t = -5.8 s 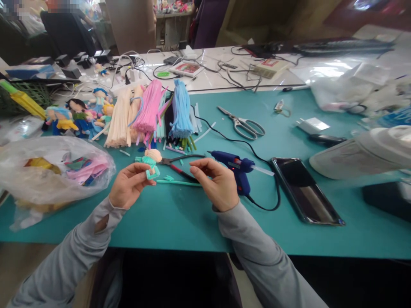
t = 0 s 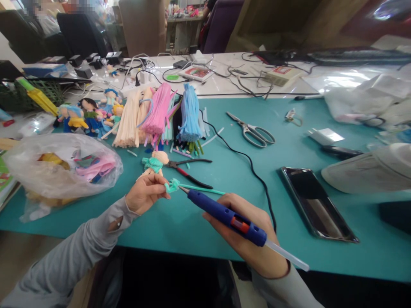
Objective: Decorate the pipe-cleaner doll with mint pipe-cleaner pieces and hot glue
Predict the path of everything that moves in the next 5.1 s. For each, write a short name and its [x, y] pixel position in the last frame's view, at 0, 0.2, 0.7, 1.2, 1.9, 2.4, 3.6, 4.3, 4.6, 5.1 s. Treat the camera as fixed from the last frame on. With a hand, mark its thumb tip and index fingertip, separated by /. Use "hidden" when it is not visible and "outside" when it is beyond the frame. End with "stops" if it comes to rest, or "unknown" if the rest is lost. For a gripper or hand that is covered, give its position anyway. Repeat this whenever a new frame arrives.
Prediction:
blue hot glue gun: [228, 218] [226, 220] [249, 200] [262, 183] [253, 176] [249, 175] stops
folded mint pipe-cleaner ornament: [171, 186] [171, 185] [165, 180] [159, 174] [157, 173] [159, 176] [162, 176] [166, 183] stops
short mint pipe-cleaner piece: hidden hidden [176, 181] [176, 181] [176, 181] [176, 181] [179, 172] [170, 179] stops
left hand: [167, 187]/[163, 183] [165, 185]/[162, 182] [161, 181]/[157, 179] [157, 177]/[152, 174] [155, 175]/[150, 173] [155, 178]/[151, 175] [158, 177]/[154, 175] [164, 184]/[160, 182] stops
right hand: [206, 209]/[217, 217] [205, 212]/[214, 218] [225, 201]/[222, 202] [241, 184]/[240, 184] [244, 187]/[251, 183] [197, 189]/[193, 191] [183, 173]/[183, 177] [175, 180]/[176, 189] stops

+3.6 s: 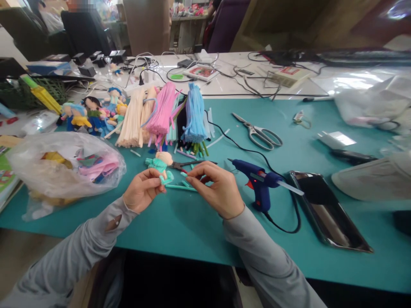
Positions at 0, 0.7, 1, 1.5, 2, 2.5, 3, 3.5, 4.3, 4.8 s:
folded mint pipe-cleaner ornament: [166, 178] [171, 186] [171, 186] [172, 186] [173, 184] stops
short mint pipe-cleaner piece: [184, 175] [175, 182] [176, 182] [176, 182] [177, 181] [177, 181] [175, 180] stops
left hand: [163, 179]/[158, 177] [168, 186]/[164, 184] [169, 188]/[164, 185] [170, 186]/[163, 184] [173, 190]/[165, 187] [174, 189]/[166, 188] [169, 184]/[163, 185] stops
right hand: [188, 175]/[188, 180] [180, 183]/[181, 192] [179, 183]/[180, 193] [177, 184]/[180, 193] [178, 183]/[181, 192] [178, 183]/[180, 193] [189, 179]/[186, 187] [179, 184]/[179, 189] [178, 184]/[179, 189] [178, 187]/[177, 186]

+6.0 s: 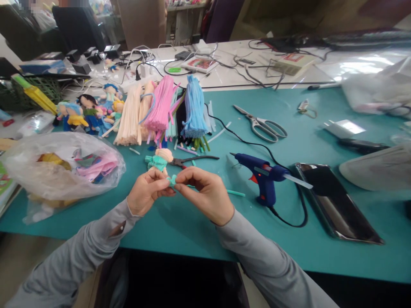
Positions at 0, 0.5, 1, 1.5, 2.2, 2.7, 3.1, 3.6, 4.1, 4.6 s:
folded mint pipe-cleaner ornament: [172, 181] [172, 181] [171, 181] [172, 178] [170, 175] [173, 177] [169, 175] [179, 188] [183, 198] [184, 198]
left hand: [173, 180]/[163, 182] [174, 182]/[163, 181] [172, 180]/[162, 181] [170, 177]/[163, 171] [169, 177]/[163, 172] [172, 179]/[164, 175] [169, 177]/[162, 174] [179, 193]/[172, 187] [182, 201]/[177, 196] [182, 202]/[178, 197]
right hand: [175, 184]/[177, 185] [178, 185]/[176, 185] [176, 184]/[173, 185] [178, 177]/[175, 177] [182, 172]/[184, 182] [182, 177]/[182, 184] [186, 173]/[194, 179] [211, 192]/[202, 183] [243, 220]/[241, 231] [235, 218]/[234, 231]

